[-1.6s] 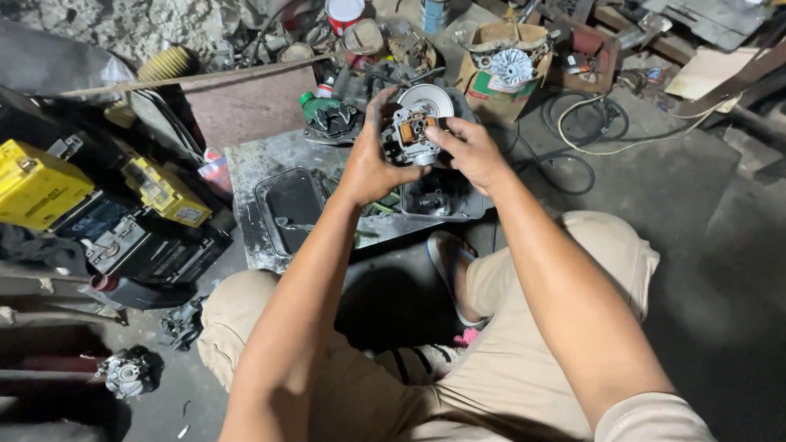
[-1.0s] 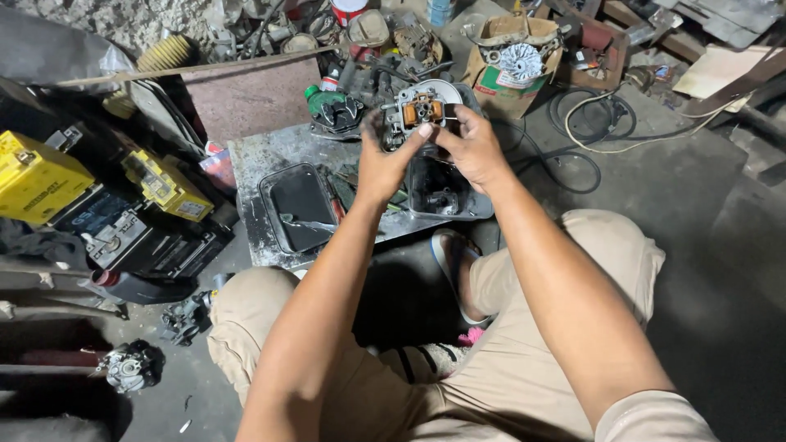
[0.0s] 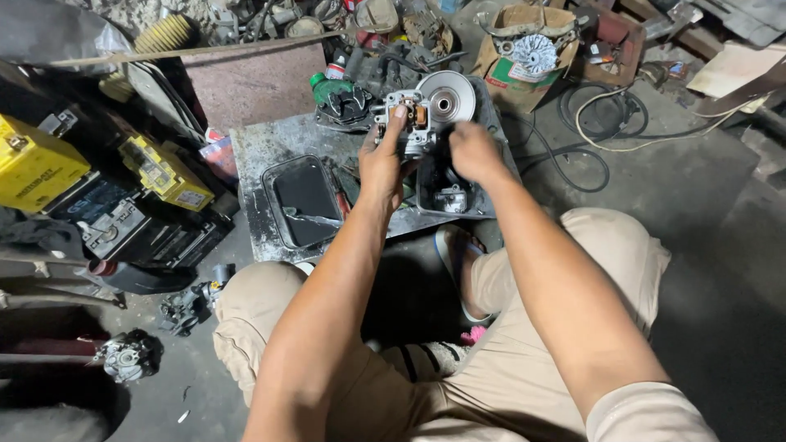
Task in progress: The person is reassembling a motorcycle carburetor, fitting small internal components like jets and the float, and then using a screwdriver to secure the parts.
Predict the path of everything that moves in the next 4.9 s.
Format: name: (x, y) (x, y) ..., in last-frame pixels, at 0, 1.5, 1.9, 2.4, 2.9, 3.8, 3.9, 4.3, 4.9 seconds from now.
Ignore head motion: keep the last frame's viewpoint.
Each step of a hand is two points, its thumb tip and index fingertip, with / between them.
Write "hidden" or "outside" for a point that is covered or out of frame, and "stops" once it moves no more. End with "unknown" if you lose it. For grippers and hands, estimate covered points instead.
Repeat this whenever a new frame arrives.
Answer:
silver carburetor with orange float: (407, 122) (403, 122) (348, 121) (315, 121) (317, 122) stops
small thin metal jet screw: hidden hidden (383, 91) (350, 102) (354, 108) hidden hidden hidden hidden
left hand: (404, 106)/(382, 125) (382, 100)/(371, 125) (331, 114)/(316, 128) (317, 116)/(280, 131) (327, 118)/(279, 124) (339, 121)/(282, 118) stops
right hand: (453, 135)/(452, 136) (439, 139)/(435, 138) (393, 91)/(395, 71) (358, 106)/(350, 86) (360, 104)/(364, 102) (365, 100)/(389, 121) (359, 107)/(379, 113) (368, 105)/(388, 119) (375, 101)/(386, 115)

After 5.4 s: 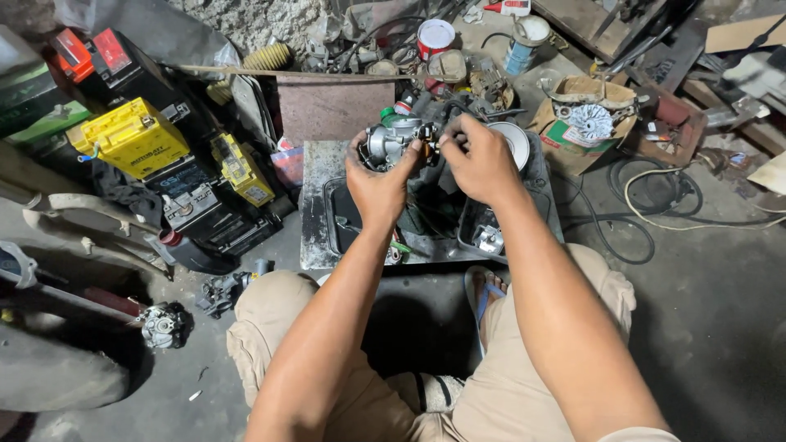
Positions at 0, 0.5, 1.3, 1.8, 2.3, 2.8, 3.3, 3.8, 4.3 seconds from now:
silver carburetor with orange float: (399, 142) (400, 143) (399, 142) (401, 142) (399, 143) (401, 143) (427, 139) (482, 147) (489, 158)
left hand: (422, 143)/(367, 134) (423, 144)/(369, 134) (422, 144)/(367, 134) (422, 143)/(367, 134) (418, 142)/(365, 136) (421, 145)/(368, 137) (454, 167)/(397, 132) (494, 174)/(451, 139) (494, 160)/(463, 153)
right hand: (444, 137)/(448, 138) (446, 142)/(449, 146) (438, 145)/(444, 143) (448, 138)/(452, 150) (441, 146)/(444, 140) (444, 143)/(446, 148) (468, 128)/(469, 136) (524, 136)/(539, 159) (530, 137)/(526, 167)

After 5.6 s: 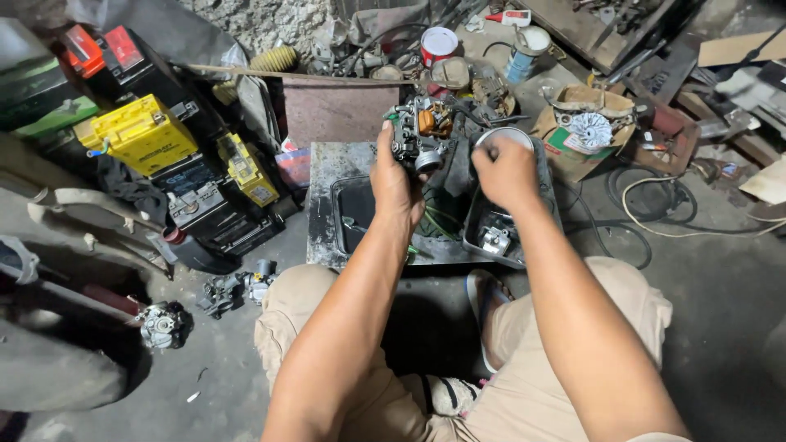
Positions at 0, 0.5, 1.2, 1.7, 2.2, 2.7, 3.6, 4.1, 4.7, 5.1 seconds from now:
silver carburetor with orange float: (420, 131) (379, 139) (381, 126) (353, 152) (358, 161) (363, 164) stops
adjustment screw with spring: hidden (408, 120) (415, 104) (391, 138) (395, 144) (402, 150) stops
left hand: (391, 117)/(406, 131) (371, 127)/(349, 146) (369, 113)/(342, 125) (360, 145)/(326, 141) (367, 152)/(330, 148) (376, 157)/(335, 149) (372, 158)/(331, 145) (368, 156)/(335, 151) stops
right hand: (478, 151)/(485, 154) (422, 124)/(410, 113) (427, 106)/(413, 99) (402, 138)/(398, 124) (408, 145)/(405, 132) (416, 136)/(417, 166) (417, 139)/(418, 174) (411, 138)/(415, 171) (414, 135)/(416, 174) (407, 138)/(410, 171)

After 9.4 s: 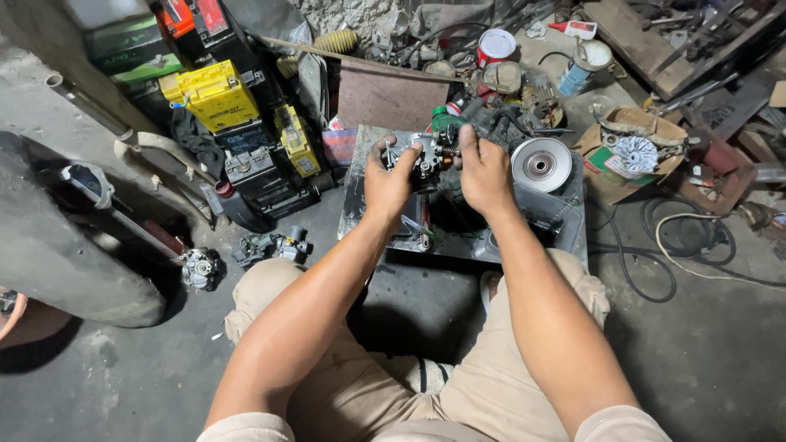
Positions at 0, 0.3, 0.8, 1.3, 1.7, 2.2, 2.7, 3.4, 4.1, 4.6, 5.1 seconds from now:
silver carburetor with orange float: (415, 156) (418, 156) (414, 153) (417, 153) (412, 151) (413, 151) (405, 145) (403, 142) (388, 123) (380, 135) (386, 141)
screwdriver with stars-and-stripes handle: (425, 215) (425, 215) (425, 215) (425, 215) (425, 215) (425, 215) (425, 215) (425, 215) (483, 148) (483, 128) (487, 132)
left hand: (418, 146)/(392, 141) (417, 145)/(392, 141) (414, 144)/(389, 141) (415, 144)/(388, 142) (414, 139)/(389, 138) (411, 140)/(387, 137) (395, 136)/(377, 141) (390, 130)/(374, 138) (379, 109)/(361, 117) (379, 114)/(362, 123) (383, 121)/(367, 130)
right hand: (467, 130)/(456, 168) (474, 129)/(460, 166) (454, 135)/(451, 162) (461, 136)/(456, 156) (447, 136)/(447, 152) (461, 130)/(455, 163) (445, 218)/(450, 209) (423, 224)/(436, 228) (489, 147)/(489, 150) (500, 127)/(501, 116) (502, 132)/(505, 121)

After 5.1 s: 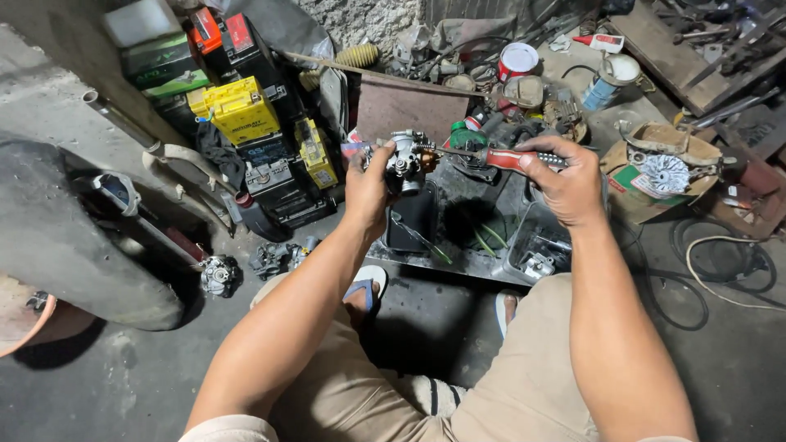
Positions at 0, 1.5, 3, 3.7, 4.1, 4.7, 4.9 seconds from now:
right hand: (521, 154)/(524, 141) (534, 151)/(535, 146) (535, 154)/(531, 150) (545, 148)/(534, 162) (538, 150)/(529, 166) (530, 160)/(534, 148) (536, 149)/(528, 159)

